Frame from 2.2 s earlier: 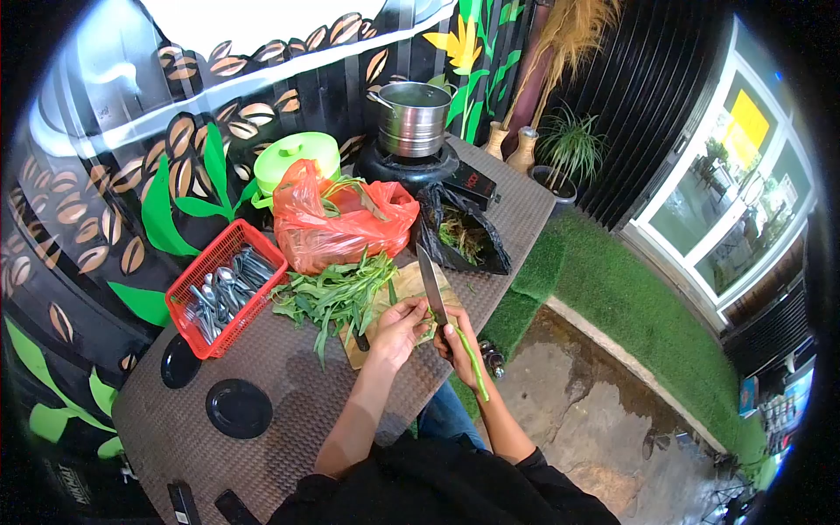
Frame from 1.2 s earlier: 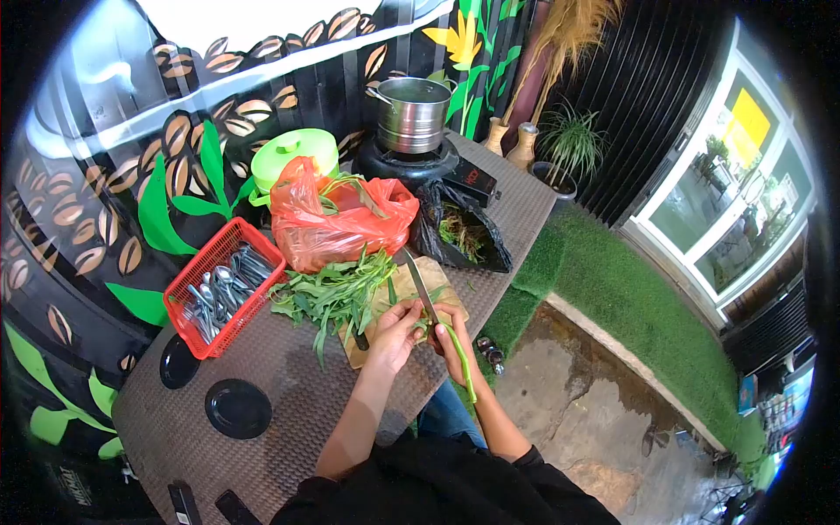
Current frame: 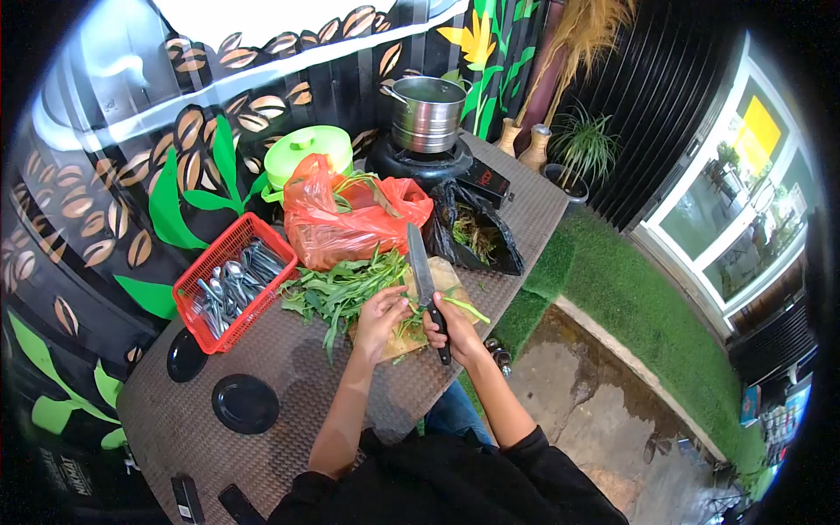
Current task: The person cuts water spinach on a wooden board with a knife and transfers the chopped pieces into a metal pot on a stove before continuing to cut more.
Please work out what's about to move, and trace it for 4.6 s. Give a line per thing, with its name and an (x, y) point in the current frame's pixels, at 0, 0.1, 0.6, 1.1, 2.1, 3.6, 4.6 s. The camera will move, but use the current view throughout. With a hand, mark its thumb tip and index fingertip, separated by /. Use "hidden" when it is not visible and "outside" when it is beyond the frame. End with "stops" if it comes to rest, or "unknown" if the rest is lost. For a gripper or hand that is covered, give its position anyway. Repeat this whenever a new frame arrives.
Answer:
kitchen knife with black handle: (427, 289) (421, 283) (385, 310) (469, 325) (473, 358) (445, 320) (451, 321)
bunch of water spinach stems: (408, 328) (408, 328) (408, 328) (427, 316) (445, 297) (412, 292) (442, 282)
left hand: (406, 296)/(405, 283) (402, 297)/(401, 284) (362, 304)/(361, 296) (410, 317)/(410, 307) (413, 300)/(407, 287) (394, 308)/(394, 290) (430, 309)/(431, 299)
right hand: (440, 289)/(439, 318) (435, 284)/(435, 312) (398, 303)/(410, 329) (477, 331)/(457, 338) (484, 363)/(469, 370) (454, 332)/(458, 336) (456, 339)/(465, 336)

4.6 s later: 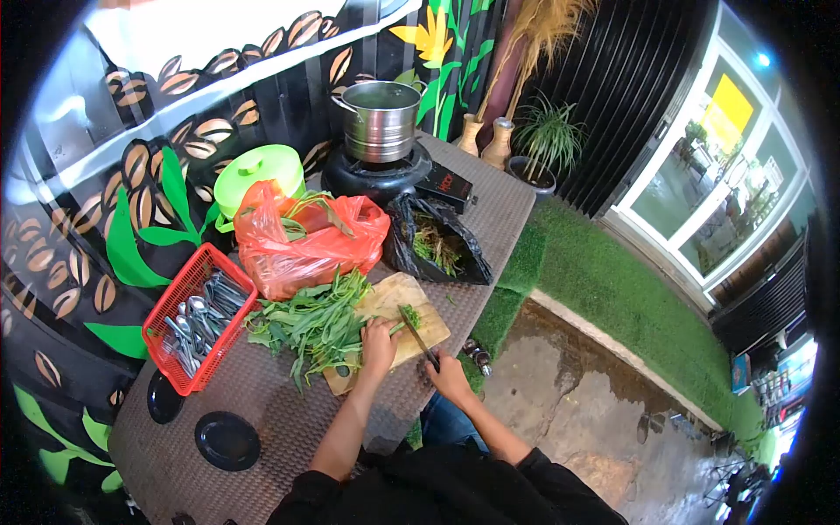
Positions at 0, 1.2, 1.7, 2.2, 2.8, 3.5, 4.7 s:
kitchen knife with black handle: (420, 341) (406, 326) (402, 320) (403, 323) (399, 319) (398, 316) (397, 329)
right hand: (427, 359)/(435, 354) (418, 351)/(425, 343) (415, 345)/(418, 341) (415, 347)/(421, 336) (408, 345)/(415, 338) (410, 343)/(414, 336) (407, 352)/(414, 341)

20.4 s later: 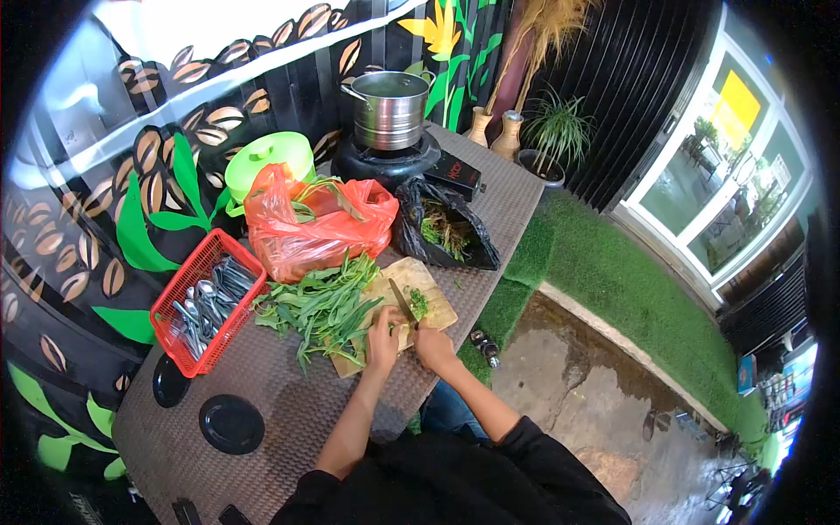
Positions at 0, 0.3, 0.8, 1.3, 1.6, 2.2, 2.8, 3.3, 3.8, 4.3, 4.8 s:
bunch of water spinach stems: (392, 325) (393, 327) (391, 329) (390, 329) (391, 327) (391, 326) (390, 327) (391, 327) (395, 327) (381, 329) (367, 333)
left hand: (400, 322)/(397, 310) (400, 323)/(396, 312) (399, 323)/(396, 317) (398, 325)/(394, 323) (399, 324)/(400, 315) (401, 320)/(399, 316) (399, 321)/(397, 316) (399, 319)/(395, 317) (406, 319)/(405, 315) (366, 334)/(368, 326) (358, 335)/(360, 330)
right hand: (419, 333)/(427, 323) (413, 343)/(420, 336) (410, 334)/(418, 325) (408, 335)/(416, 327) (418, 331)/(424, 328) (410, 337)/(417, 332) (414, 333)/(422, 329) (410, 336)/(416, 329) (421, 331)/(429, 325) (420, 341)/(431, 338) (410, 347)/(421, 345)

